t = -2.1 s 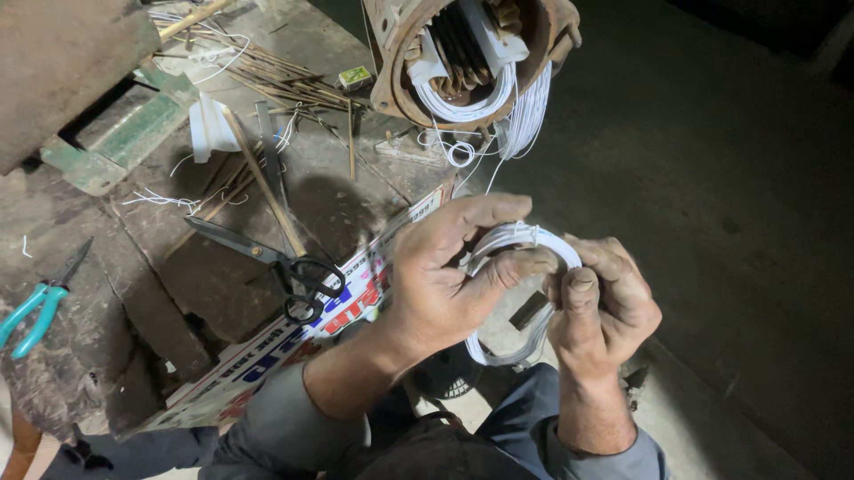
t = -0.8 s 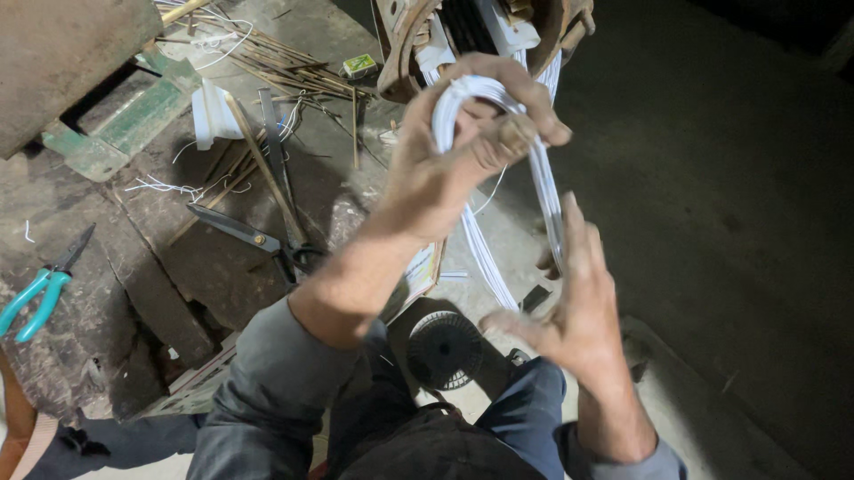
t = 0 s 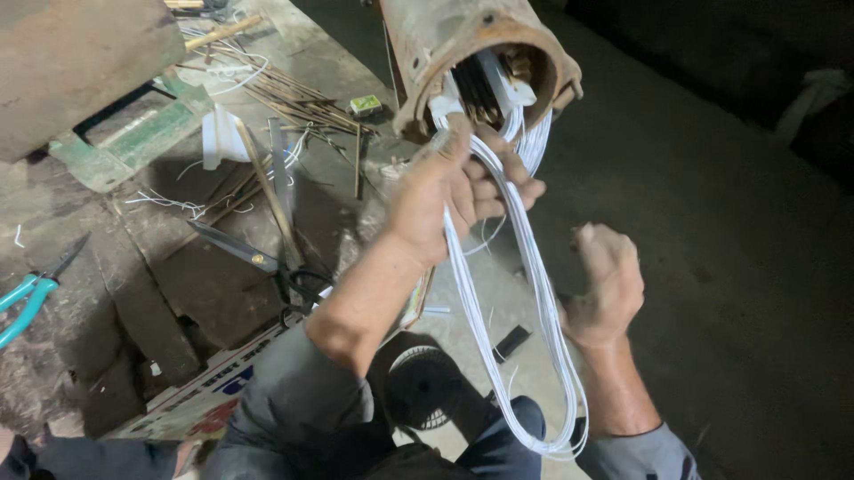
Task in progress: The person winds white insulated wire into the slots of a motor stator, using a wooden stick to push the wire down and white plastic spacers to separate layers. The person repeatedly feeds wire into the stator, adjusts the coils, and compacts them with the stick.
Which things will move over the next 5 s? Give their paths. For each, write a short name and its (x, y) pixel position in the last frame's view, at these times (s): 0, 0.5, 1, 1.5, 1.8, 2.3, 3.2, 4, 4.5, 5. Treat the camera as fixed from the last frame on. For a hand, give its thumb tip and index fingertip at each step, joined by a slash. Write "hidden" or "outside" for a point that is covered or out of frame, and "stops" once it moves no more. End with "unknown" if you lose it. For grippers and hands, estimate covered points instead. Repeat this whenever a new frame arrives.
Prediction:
white wire coil: (510, 287) (545, 276) (550, 263) (547, 254) (540, 256) (460, 258) (466, 257) (480, 262) (474, 256) (477, 252)
left hand: (447, 121)/(498, 147) (466, 156)/(495, 146) (437, 157)/(471, 163) (436, 143)/(450, 144) (430, 142)/(439, 142) (388, 127)/(403, 138) (418, 202)/(382, 131) (407, 153)/(410, 124) (399, 146)/(400, 124) (407, 146)/(405, 129)
right hand: (534, 261)/(575, 228) (556, 192)/(560, 179) (556, 174)/(556, 153) (557, 155)/(561, 146) (542, 154)/(550, 141) (507, 158)/(519, 146) (504, 144)/(517, 147) (499, 138)/(514, 131) (518, 143)/(506, 126) (516, 139)/(511, 124)

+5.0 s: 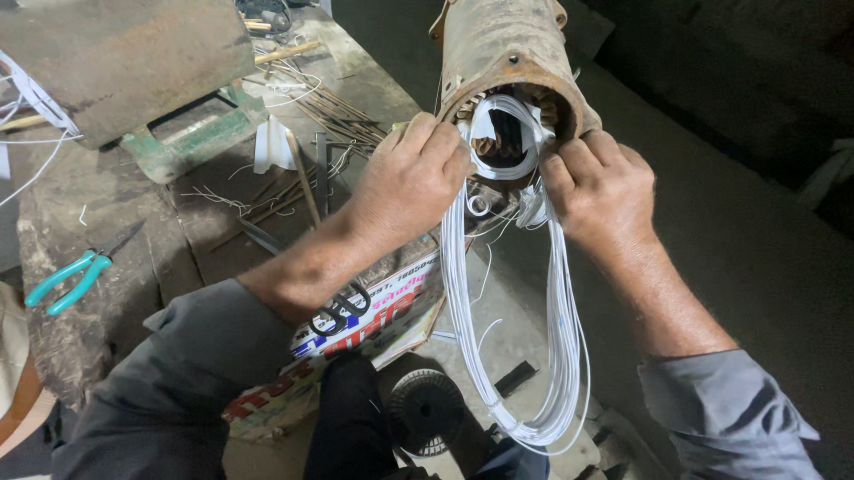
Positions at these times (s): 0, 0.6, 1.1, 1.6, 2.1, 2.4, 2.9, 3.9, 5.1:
white wire coil: (510, 273) (495, 280) (507, 278) (514, 275) (513, 276) (502, 256) (499, 254) (490, 208) (501, 199)
left hand: (455, 169)/(456, 154) (468, 170)/(456, 152) (453, 170)/(459, 153) (458, 161)/(458, 154) (450, 183)/(451, 176) (448, 155)/(449, 151) (440, 188)/(439, 178) (442, 142)/(441, 137) (455, 188)/(455, 177)
right hand: (555, 173)/(553, 159) (547, 174)/(550, 154) (561, 174)/(551, 156) (562, 183)/(559, 163) (558, 178)/(553, 160) (548, 164)/(550, 151) (554, 203)/(550, 185) (538, 167)/(538, 144) (534, 212)/(536, 192)

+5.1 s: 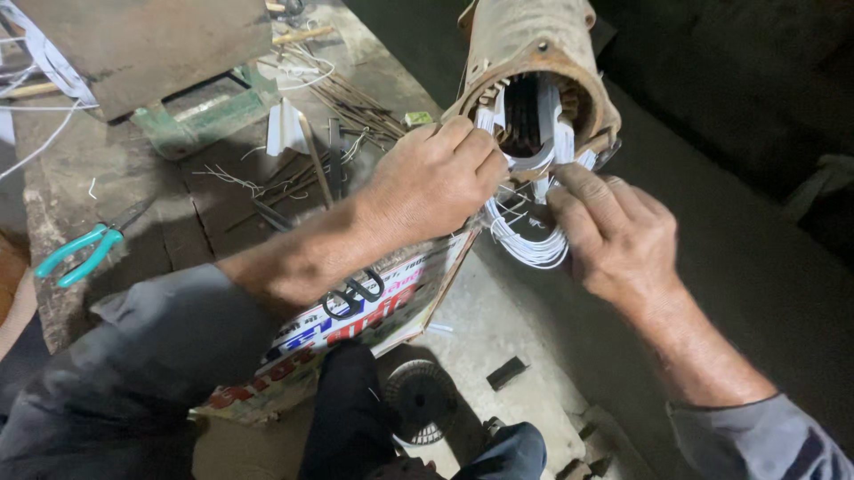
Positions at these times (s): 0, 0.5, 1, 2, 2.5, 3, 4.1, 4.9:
white wire coil: (526, 193) (515, 171) (505, 178) (503, 147) (538, 148) (560, 153) (515, 129) (507, 120)
rusty cylindrical motor stator: (534, 73) (534, 73) (534, 73) (530, 70) (551, 78) (557, 81) (531, 75) (531, 68)
left hand: (480, 180)/(481, 169) (465, 134)/(470, 125) (466, 183)/(489, 180) (471, 97)/(461, 46) (510, 118)/(509, 71) (515, 129)/(514, 80) (479, 116)/(450, 28) (470, 109)/(441, 61)
right hand: (557, 207)/(561, 188) (560, 159)/(563, 148) (512, 224)/(533, 199) (532, 199)/(515, 153) (579, 177)/(568, 150) (632, 253)/(640, 249) (501, 169)/(501, 151) (500, 168)/(499, 143)

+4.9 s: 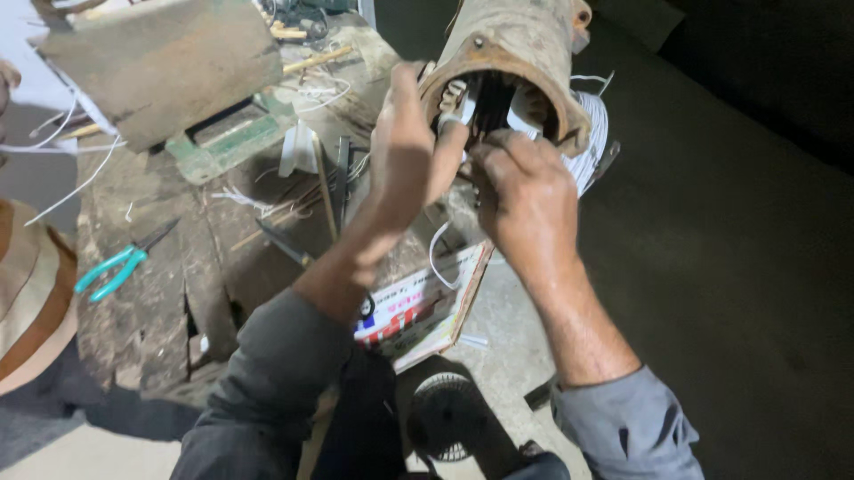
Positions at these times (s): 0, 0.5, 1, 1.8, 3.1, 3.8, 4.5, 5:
white wire coil: (494, 131) (519, 163) stops
rusty cylindrical motor stator: (510, 73) (521, 96) (516, 117) (516, 117) (524, 115) (575, 66) (583, 59) (539, 41)
left hand: (455, 121)/(421, 74) (483, 140)/(455, 88) (444, 198)/(429, 175) (483, 224)/(483, 208) (467, 176)/(443, 133) (441, 18)/outside (446, 64)/(397, 2) (504, 178)/(497, 143)
right hand: (485, 183)/(479, 156) (575, 221)/(594, 207) (541, 204)/(561, 187) (494, 261)/(499, 240) (640, 327)/(643, 309) (740, 381)/(727, 387) (662, 370)/(657, 367) (594, 258)/(605, 234)

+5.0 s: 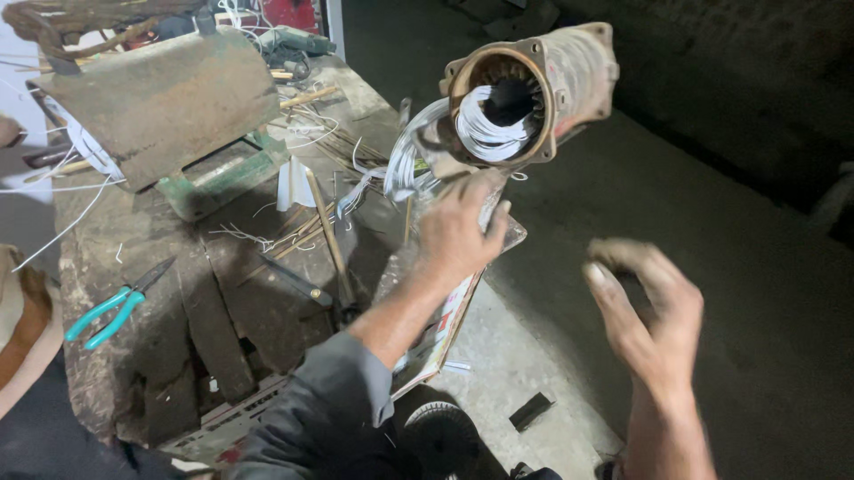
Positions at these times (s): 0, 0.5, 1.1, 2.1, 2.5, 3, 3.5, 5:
white wire coil: (488, 128) (510, 128) (521, 130) (523, 135) (523, 135) (523, 135) (506, 143) (498, 154)
flat wooden stick: (330, 240) (330, 240) (330, 240) (330, 240) (294, 231) (592, 244) (779, 269) (703, 159)
left hand: (503, 208)/(496, 178) (535, 265)/(528, 247) (501, 91)/(510, 36) (331, 202)/(315, 195) (343, 185)/(330, 163) (524, 213)/(509, 177) (494, 123)/(481, 17) (492, 103)/(486, 26)
right hand: (594, 275)/(601, 254) (502, 150)/(521, 121) (503, 155)/(515, 142) (568, 265)/(575, 254) (519, 292)/(522, 277) (546, 301)/(559, 253) (770, 269)/(765, 227) (691, 173)/(664, 111)

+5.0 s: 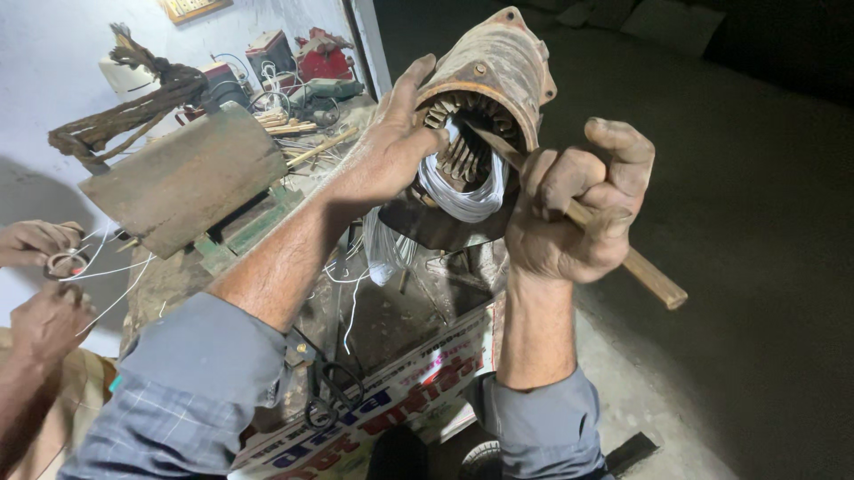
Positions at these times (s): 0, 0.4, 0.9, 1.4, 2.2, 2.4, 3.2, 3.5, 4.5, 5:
flat wooden stick: (576, 213) (580, 253) (578, 253) (611, 303) (571, 229) (561, 246) (560, 221) (559, 227) (562, 212) (548, 211)
right hand: (632, 210)/(598, 128) (657, 274)/(633, 170) (626, 242)/(588, 177) (675, 298)/(620, 228) (598, 203)/(584, 160) (582, 224)/(567, 170) (575, 188)/(566, 148) (581, 196)/(574, 160) (572, 178)/(572, 140) (561, 176)/(561, 138)

